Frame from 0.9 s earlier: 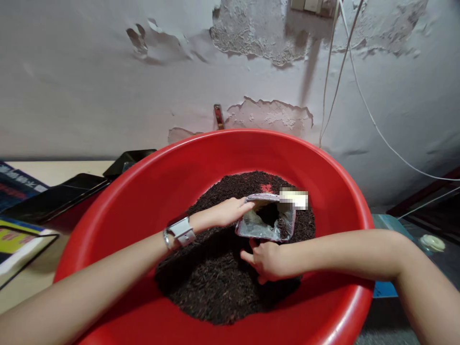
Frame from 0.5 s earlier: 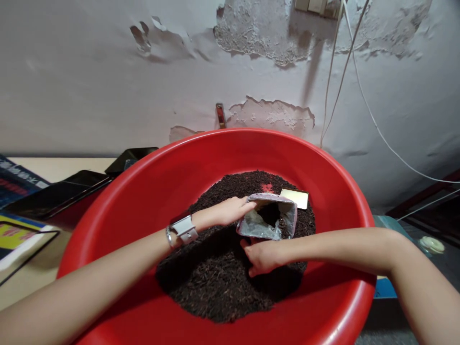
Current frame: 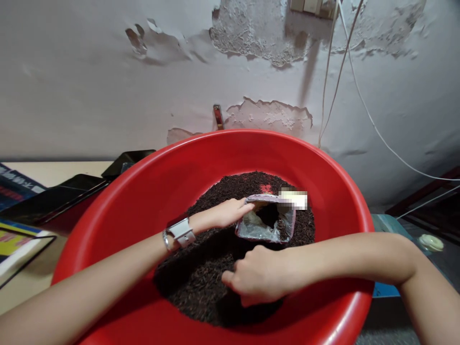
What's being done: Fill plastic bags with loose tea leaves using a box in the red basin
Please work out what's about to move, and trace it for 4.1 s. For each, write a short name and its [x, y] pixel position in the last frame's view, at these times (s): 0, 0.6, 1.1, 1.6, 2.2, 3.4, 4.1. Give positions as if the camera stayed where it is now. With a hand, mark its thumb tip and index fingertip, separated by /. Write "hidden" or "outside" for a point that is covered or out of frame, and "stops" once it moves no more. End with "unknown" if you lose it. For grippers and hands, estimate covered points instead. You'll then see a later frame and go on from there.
right hand: [240, 301]/[233, 281] [245, 312]/[231, 275] [233, 293]/[238, 243] outside/[230, 272] [229, 335]/[230, 270] [232, 306]/[232, 274] [231, 327]/[235, 276]

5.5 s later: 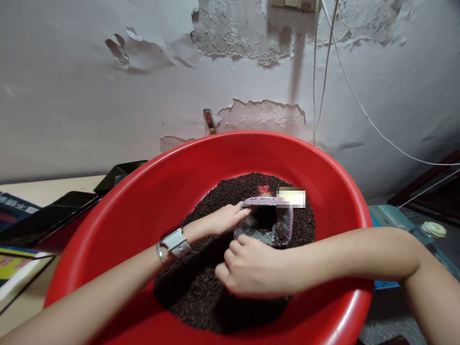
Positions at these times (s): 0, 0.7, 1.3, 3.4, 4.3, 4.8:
right hand: [227, 284]/[230, 268] [256, 326]/[242, 272] [240, 337]/[243, 281] [281, 293]/[252, 271] [238, 293]/[228, 277] [229, 266]/[230, 260]

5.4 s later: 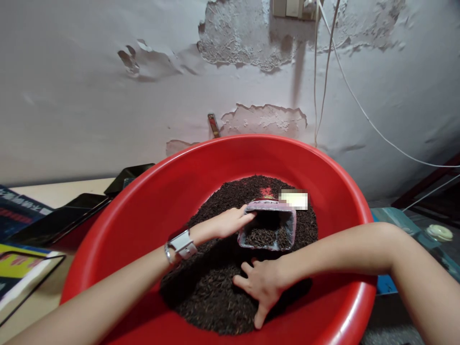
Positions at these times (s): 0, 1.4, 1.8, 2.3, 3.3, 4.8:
right hand: [257, 334]/[232, 282] [232, 273]/[230, 265] [255, 328]/[231, 284] [254, 328]/[223, 289] [248, 313]/[244, 289] [248, 233]/[252, 234]

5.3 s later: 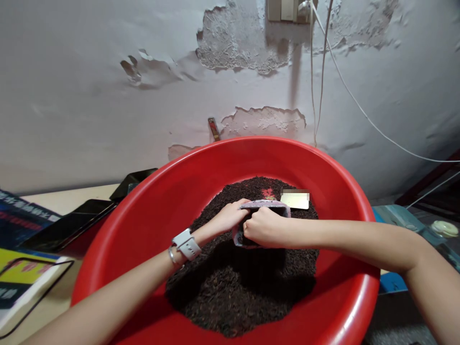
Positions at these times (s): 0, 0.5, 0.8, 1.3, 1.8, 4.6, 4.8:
red tea box lined with a clear plastic bag: [262, 228] [262, 227] [266, 218] [263, 228] [262, 228] hidden [257, 202]
left hand: [247, 210]/[254, 207] [247, 209]/[254, 207] [246, 210]/[254, 205] [249, 209]/[255, 206] [247, 210]/[254, 206] [219, 184]/[221, 186] [222, 186]/[223, 188]

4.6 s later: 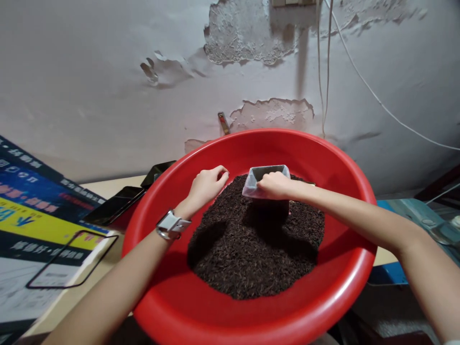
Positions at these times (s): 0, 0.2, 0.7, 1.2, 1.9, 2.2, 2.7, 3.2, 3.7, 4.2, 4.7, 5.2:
red tea box lined with a clear plastic bag: hidden [262, 190] [270, 184] [266, 198] [262, 202] [262, 203] [264, 213] [265, 198] [264, 191] [262, 206] [261, 203] [262, 208]
left hand: [228, 173]/[230, 176] [231, 175]/[232, 177] [241, 184]/[243, 185] [238, 182]/[242, 180] [250, 189]/[249, 182] [247, 196]/[247, 189] [255, 196]/[256, 196] [251, 187]/[250, 187] [265, 209]/[263, 213] [272, 269]/[279, 250] [274, 220]/[274, 221] [283, 267]/[295, 251]

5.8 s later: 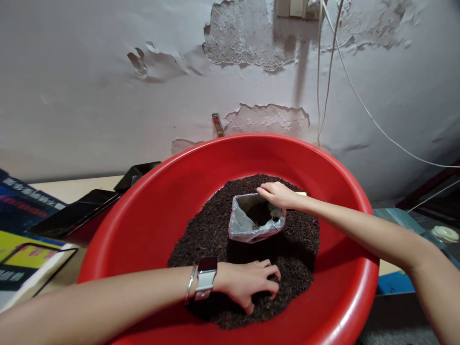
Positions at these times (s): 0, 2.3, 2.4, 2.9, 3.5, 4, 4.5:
left hand: [251, 318]/[274, 304] [241, 299]/[260, 243] [239, 300]/[259, 249] [263, 337]/[284, 296] [269, 245]/[284, 243] [274, 307]/[289, 297] [260, 327]/[293, 308]

